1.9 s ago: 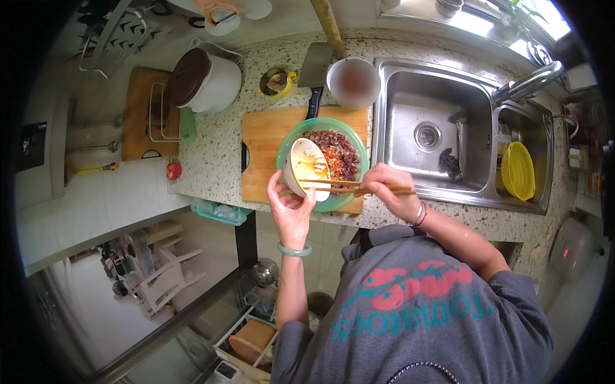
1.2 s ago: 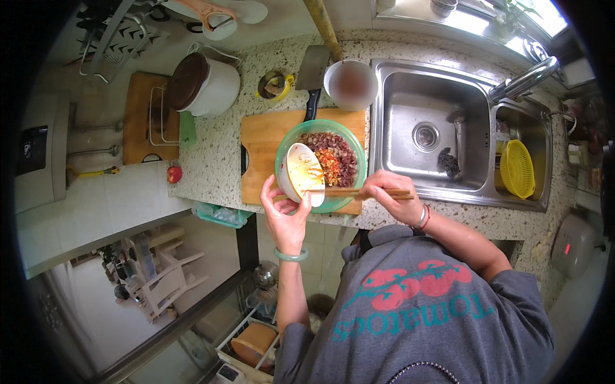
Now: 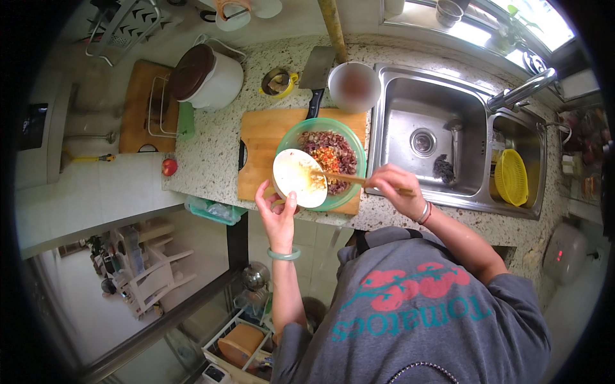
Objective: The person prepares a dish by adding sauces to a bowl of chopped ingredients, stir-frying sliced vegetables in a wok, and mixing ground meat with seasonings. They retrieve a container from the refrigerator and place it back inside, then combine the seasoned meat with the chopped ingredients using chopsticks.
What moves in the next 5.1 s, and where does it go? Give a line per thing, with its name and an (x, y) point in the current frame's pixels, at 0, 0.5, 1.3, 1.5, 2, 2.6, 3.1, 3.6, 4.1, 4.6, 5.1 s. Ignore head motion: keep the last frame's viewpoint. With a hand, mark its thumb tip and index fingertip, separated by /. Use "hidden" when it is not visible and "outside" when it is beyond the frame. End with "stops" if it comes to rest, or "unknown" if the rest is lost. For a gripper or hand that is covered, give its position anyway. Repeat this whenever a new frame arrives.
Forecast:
small white bowl: (300, 179) (396, 145) (403, 147) (401, 146) (388, 153) (388, 153) (388, 153) hidden hidden hidden hidden
pair of wooden chopsticks: (361, 181) (462, 141) (445, 134) (427, 134) (358, 163) (374, 149) (388, 184) (412, 163) (405, 167) (410, 176) (402, 139)
green plastic mixing bowl of chopped ingredients: (322, 164) (322, 164) (322, 164) (322, 164) (322, 164) (340, 167) (354, 159) (361, 165) (361, 164) (361, 165) (373, 175)
left hand: (292, 193)/(267, 181) (379, 176)/(372, 154) (389, 161)/(390, 155) (396, 155)/(395, 153) (340, 199)/(353, 195) (333, 205)/(314, 189) (344, 200)/(330, 177) (346, 202)/(334, 180) (342, 198)/(333, 173) (348, 201)/(342, 179) (346, 202)/(335, 172)
right hand: (378, 183)/(374, 185) (503, 137)/(486, 138) (462, 134)/(454, 137) (448, 129)/(441, 134) (363, 166)/(361, 161) (378, 151)/(375, 146) (400, 192)/(397, 186) (421, 163)/(422, 164) (410, 166)/(410, 164) (421, 170)/(419, 175) (407, 131)/(408, 137)

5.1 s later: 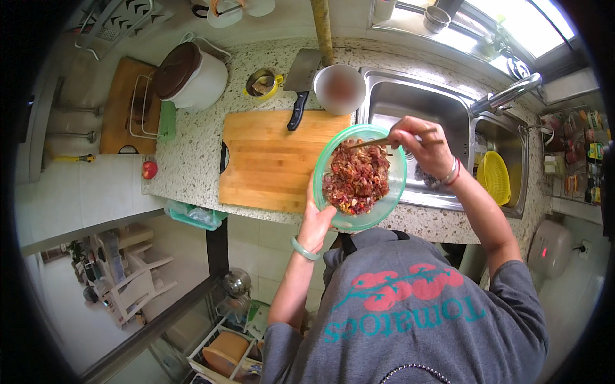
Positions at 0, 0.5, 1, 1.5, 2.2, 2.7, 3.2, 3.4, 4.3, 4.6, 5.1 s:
pair of wooden chopsticks: (390, 140) (400, 179) (392, 140) (397, 183) (405, 175) (398, 166) (406, 176) (385, 194) (400, 179) (407, 162) (416, 193)
green plastic mixing bowl of chopped ingredients: (359, 177) (353, 163) (361, 172) (349, 165) (346, 165) (356, 167) (353, 165) (352, 161) (355, 159) (356, 165) (351, 162)
right hand: (396, 133)/(396, 138) (407, 174)/(404, 177) (398, 134)/(400, 139) (403, 181)/(404, 183) (412, 167)/(409, 176) (407, 160)/(408, 165) (419, 166)/(413, 175) (399, 190)/(399, 191) (405, 177)/(403, 180) (417, 153)/(413, 159) (424, 186)/(419, 193)

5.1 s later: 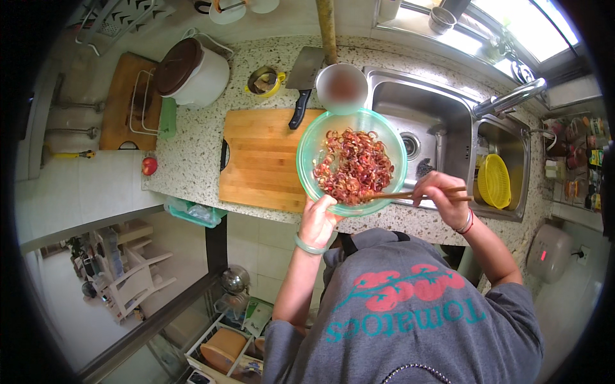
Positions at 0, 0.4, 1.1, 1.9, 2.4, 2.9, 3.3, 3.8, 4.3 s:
pair of wooden chopsticks: (416, 195) (401, 148) (395, 182) (405, 189) (403, 142) (406, 173) (399, 179) (407, 165) (403, 168)
green plastic mixing bowl of chopped ingredients: (352, 162) (362, 171) (353, 158) (343, 157) (353, 165) (351, 158) (355, 159) (359, 161) (361, 162)
right hand: (424, 188)/(420, 194) (406, 142)/(406, 145) (397, 185)/(397, 185) (412, 186)/(411, 190) (412, 133)/(412, 139) (410, 167)/(407, 173) (403, 175)/(402, 178) (418, 153)/(412, 165) (406, 167)/(408, 167)

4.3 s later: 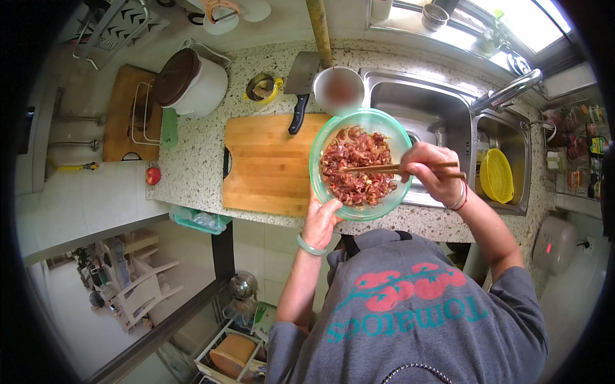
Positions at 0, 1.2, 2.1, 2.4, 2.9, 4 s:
pair of wooden chopsticks: (402, 169) (420, 134) (416, 136) (421, 155) (377, 190) (397, 139)
green plastic mixing bowl of chopped ingredients: (361, 164) (358, 161) (359, 164) (350, 159) (353, 152) (365, 161)
right hand: (404, 167)/(407, 168) (431, 126)/(424, 131) (415, 128)/(414, 136) (426, 148)/(426, 158) (378, 199)/(380, 193) (411, 135)/(408, 139)

